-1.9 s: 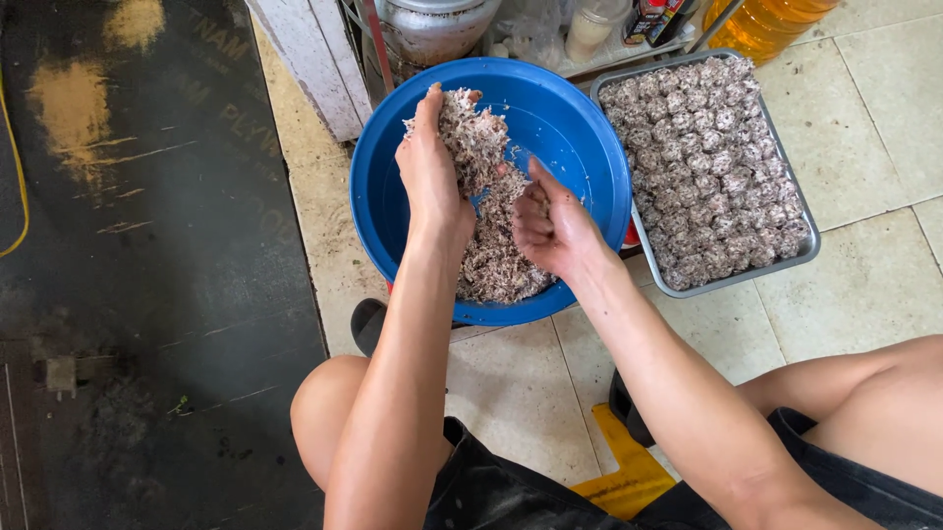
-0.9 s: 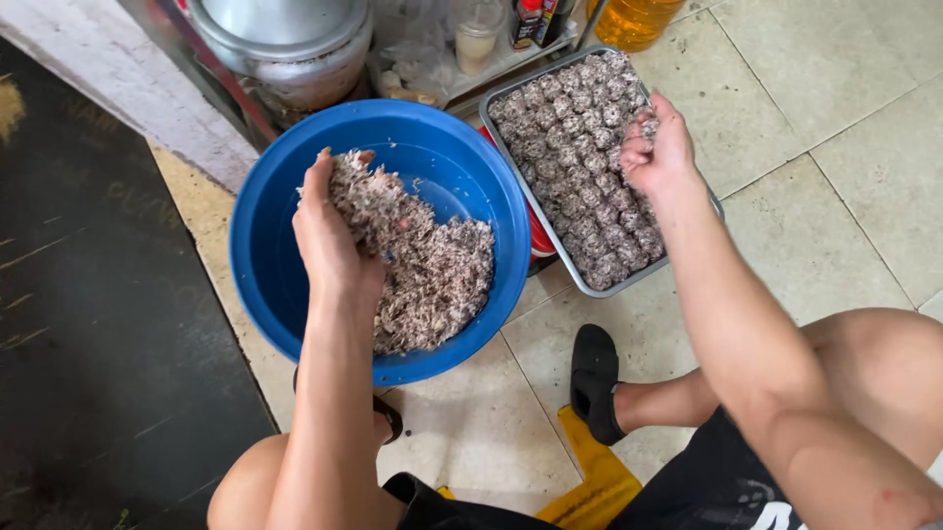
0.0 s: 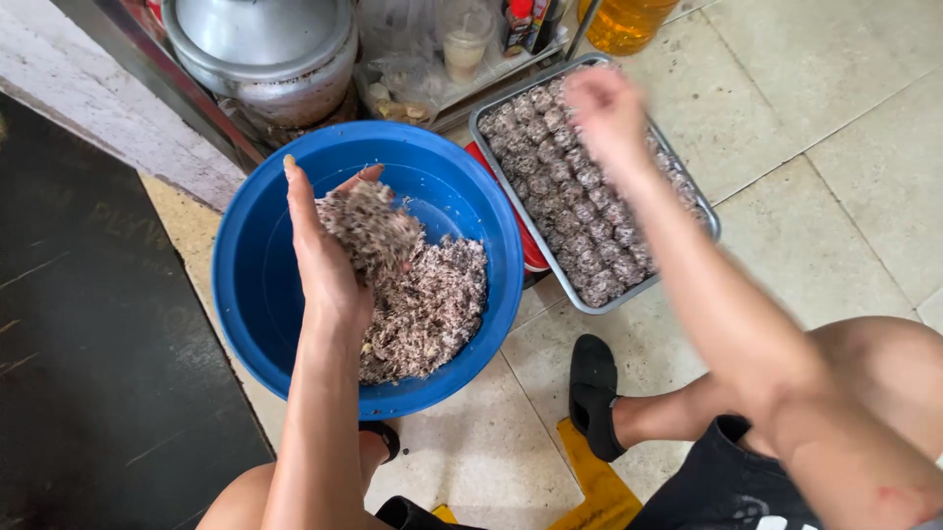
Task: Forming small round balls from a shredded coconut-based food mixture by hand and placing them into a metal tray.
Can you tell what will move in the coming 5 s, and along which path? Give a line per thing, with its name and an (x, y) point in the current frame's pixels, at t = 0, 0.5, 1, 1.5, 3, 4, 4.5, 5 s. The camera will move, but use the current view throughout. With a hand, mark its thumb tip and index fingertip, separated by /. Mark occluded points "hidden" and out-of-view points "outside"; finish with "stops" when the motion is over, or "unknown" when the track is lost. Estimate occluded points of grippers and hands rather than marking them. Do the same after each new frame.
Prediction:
handful of shredded coconut mixture: (368, 228) (338, 226) (352, 229) (350, 228) (322, 223) (313, 224) (323, 220) (346, 218)
small shredded coconut ball: hidden hidden hidden hidden (421, 233) (448, 248) (530, 182) (620, 129)
left hand: (285, 169)/(379, 167) (279, 194)/(351, 177) (300, 201)/(356, 195) (299, 200)/(341, 178) (241, 184)/(315, 183) (232, 183)/(314, 179) (252, 175)/(318, 172) (290, 170)/(340, 170)
right hand: (573, 89)/(568, 85) (335, 215)/(340, 196) (296, 209)/(333, 205) (290, 195)/(328, 199) (420, 206)/(404, 209) (438, 204)/(439, 234) (543, 151)/(524, 171) (607, 129)/(612, 116)

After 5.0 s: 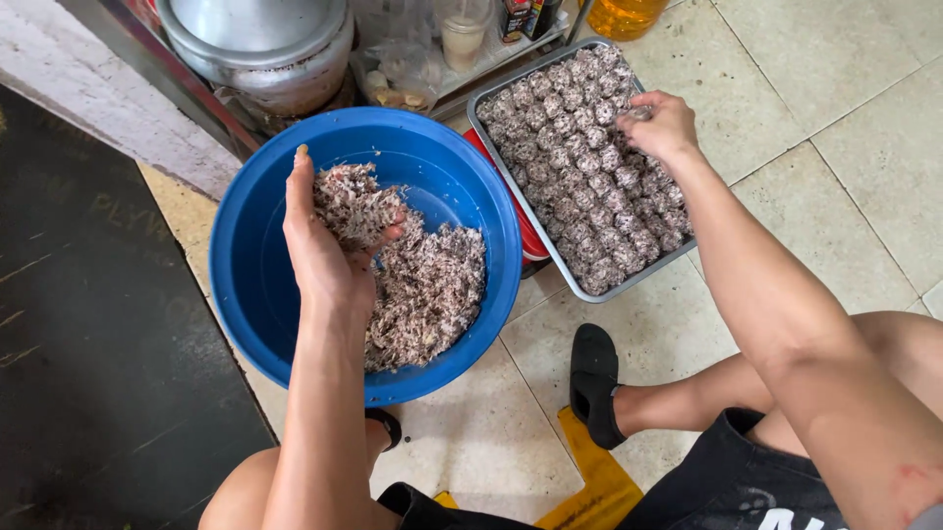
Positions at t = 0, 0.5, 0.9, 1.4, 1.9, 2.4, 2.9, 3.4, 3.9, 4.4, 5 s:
handful of shredded coconut mixture: (357, 206) (368, 204) (354, 212) (342, 213) (353, 212) (356, 214) (323, 211) (323, 210) (325, 213) (323, 214) (316, 211)
small shredded coconut ball: hidden hidden hidden hidden hidden hidden (438, 186) (440, 219) (441, 225) (438, 235) (459, 199)
left hand: (300, 157)/(350, 158) (292, 152)/(365, 158) (314, 185)/(354, 159) (300, 183)/(343, 168) (310, 179)/(350, 161) (343, 183)/(356, 174) (319, 182)/(318, 165) (310, 178)/(314, 165) (301, 173)/(315, 161) (266, 172)/(306, 154) (253, 167)/(317, 161)
right hand: (623, 115)/(629, 102) (627, 97)/(620, 85) (328, 207)/(352, 171) (303, 174)/(331, 180) (304, 167)/(360, 191) (357, 140)/(343, 158) (431, 123)/(436, 158) (429, 174)/(425, 197) (433, 181)/(434, 212) (431, 188)/(408, 208) (467, 175)/(450, 182)

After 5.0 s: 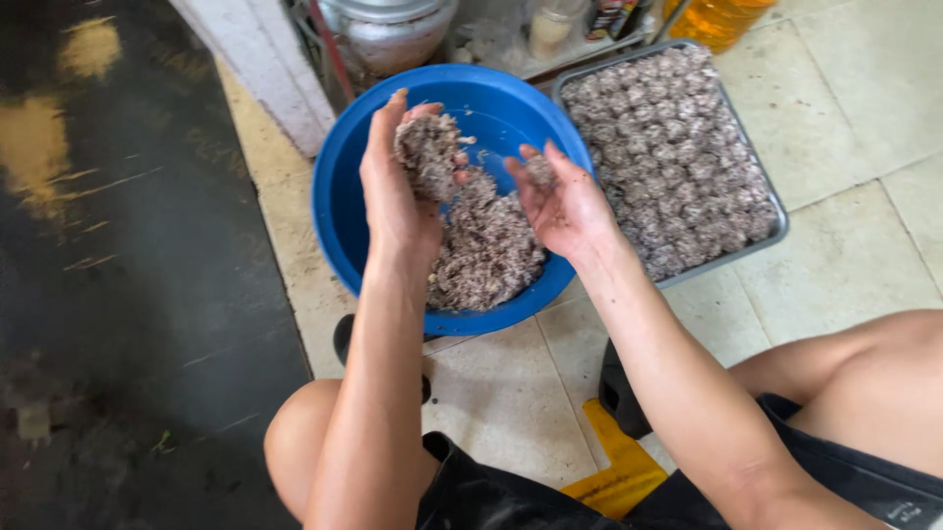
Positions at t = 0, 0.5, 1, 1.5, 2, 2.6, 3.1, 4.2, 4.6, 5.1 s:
handful of shredded coconut mixture: (429, 152) (447, 156) (455, 150) (454, 158) (458, 169) (456, 152) (460, 191) (449, 164) stops
small shredded coconut ball: (539, 172) (710, 130) (716, 113) hidden hidden hidden hidden hidden hidden hidden
small shredded coconut ball: hidden hidden hidden hidden hidden hidden (507, 117) (514, 145) (561, 122) (529, 173)
left hand: (390, 99)/(436, 107) (418, 97)/(455, 115) (432, 94)/(463, 114) (410, 99)/(467, 121) (430, 123)/(406, 98) (415, 124)/(456, 145) (468, 133)/(483, 136) (493, 163)/(487, 148) (466, 131)/(470, 128) (457, 125)/(464, 122)
right hand: (553, 150)/(533, 155) (731, 100)/(706, 110) (714, 106)/(717, 97) (743, 85)/(745, 78) (450, 145)/(449, 136) (425, 133)/(441, 152) (550, 67)/(500, 90) (493, 190)/(492, 130) (552, 138)/(545, 111) (524, 130)/(510, 140)

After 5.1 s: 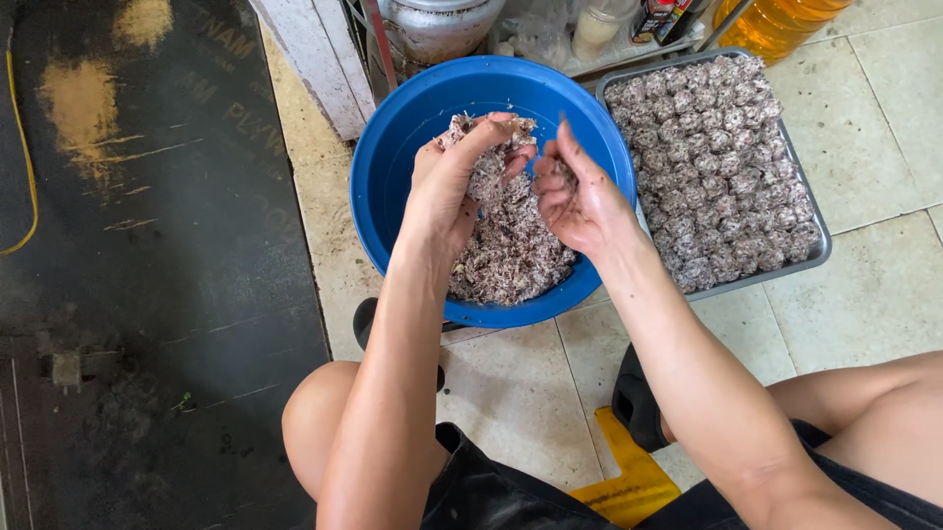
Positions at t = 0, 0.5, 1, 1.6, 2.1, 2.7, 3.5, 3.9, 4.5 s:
handful of shredded coconut mixture: (486, 155) (489, 153) (486, 156) (487, 154) (480, 145) (479, 145) (497, 144) (508, 150) (510, 156)
small shredded coconut ball: (564, 175) (559, 168) (567, 166) (594, 164) (558, 203) (552, 197) (742, 173) (753, 172) hidden
left hand: (500, 122)/(507, 119) (495, 120)/(506, 117) (521, 155)/(521, 130) (511, 151)/(507, 125) (504, 140)/(502, 120) (502, 135)/(502, 116) (520, 135)/(516, 117) (528, 140)/(529, 124) (512, 107)/(530, 124)
right hand: (564, 130)/(548, 140) (571, 147)/(548, 147) (558, 120)/(530, 135) (592, 116)/(582, 123) (562, 158)/(553, 185) (557, 155)/(560, 197) (750, 144)/(734, 143) (773, 133)/(756, 159) (738, 129)/(734, 117)

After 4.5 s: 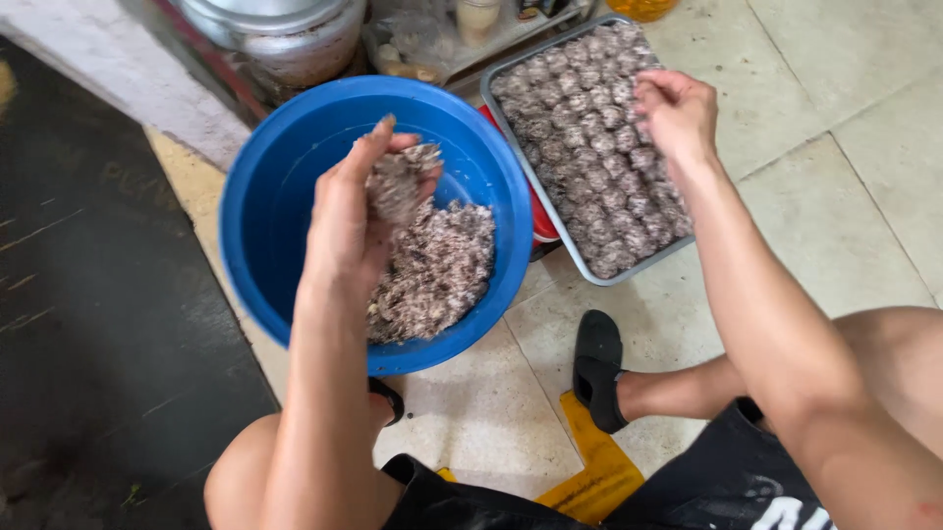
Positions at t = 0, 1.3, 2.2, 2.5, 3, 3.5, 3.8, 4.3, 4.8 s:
handful of shredded coconut mixture: (398, 180) (384, 175) (384, 182) (359, 175) (340, 172) (329, 173) (348, 185) (360, 196) (342, 183)
small shredded coconut ball: hidden hidden hidden (447, 194) (461, 207) (456, 206) (465, 199) (472, 161) (471, 199)
left hand: (384, 130)/(414, 141) (345, 136)/(392, 154) (341, 146)/(385, 147) (325, 144)/(367, 145) (299, 136)/(345, 136) (285, 128)/(345, 130) (315, 141)/(360, 127) (318, 141)/(377, 126) (298, 135)/(359, 118)
right hand: (647, 94)/(641, 82) (363, 154)/(369, 160) (381, 177)/(372, 165) (414, 154)/(404, 147) (445, 149)/(461, 188) (460, 168)/(438, 181) (459, 129)/(472, 179) (426, 142)/(423, 138) (462, 144)/(474, 181)

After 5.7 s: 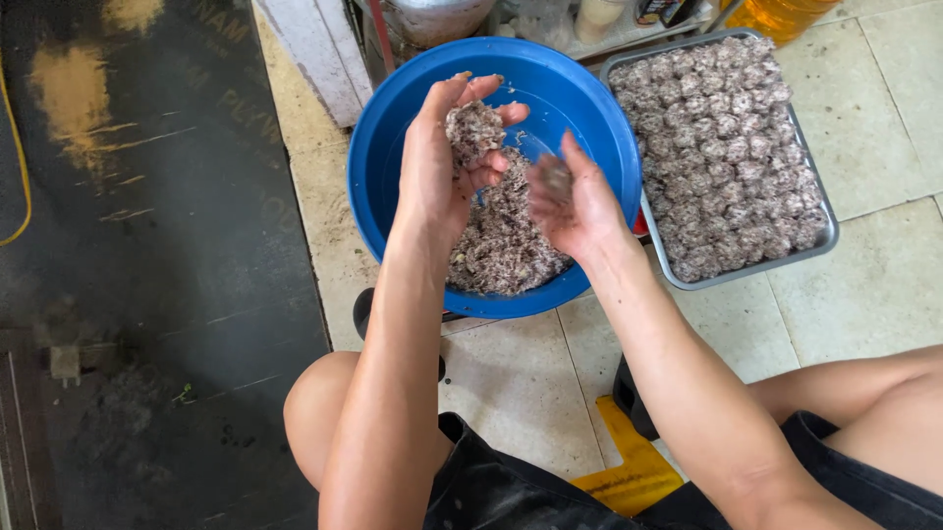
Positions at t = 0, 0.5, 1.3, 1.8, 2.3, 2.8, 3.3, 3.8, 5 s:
handful of shredded coconut mixture: (473, 132) (490, 132) (500, 139) (508, 136) (546, 121) (557, 111) (565, 124) (559, 158) (554, 138)
small shredded coconut ball: (554, 180) (666, 170) (750, 136) hidden hidden hidden hidden hidden hidden
small pinch of coconut shreds: hidden hidden hidden hidden hidden hidden (500, 115) (499, 120) (518, 153)
left hand: (451, 77)/(496, 80) (482, 75)/(517, 85) (496, 86)/(521, 102) (480, 88)/(513, 101) (519, 133)/(524, 114) (540, 145)/(536, 122) (492, 116)/(487, 109) (472, 97)/(490, 108) (514, 129)/(516, 118)
right hand: (569, 134)/(544, 160) (674, 115)/(673, 151) (748, 124)/(746, 118) (650, 100)/(648, 87) (550, 87)/(542, 115) (528, 84)/(542, 103) (584, 71)/(545, 96) (572, 103)/(561, 146) (528, 121)/(521, 111)

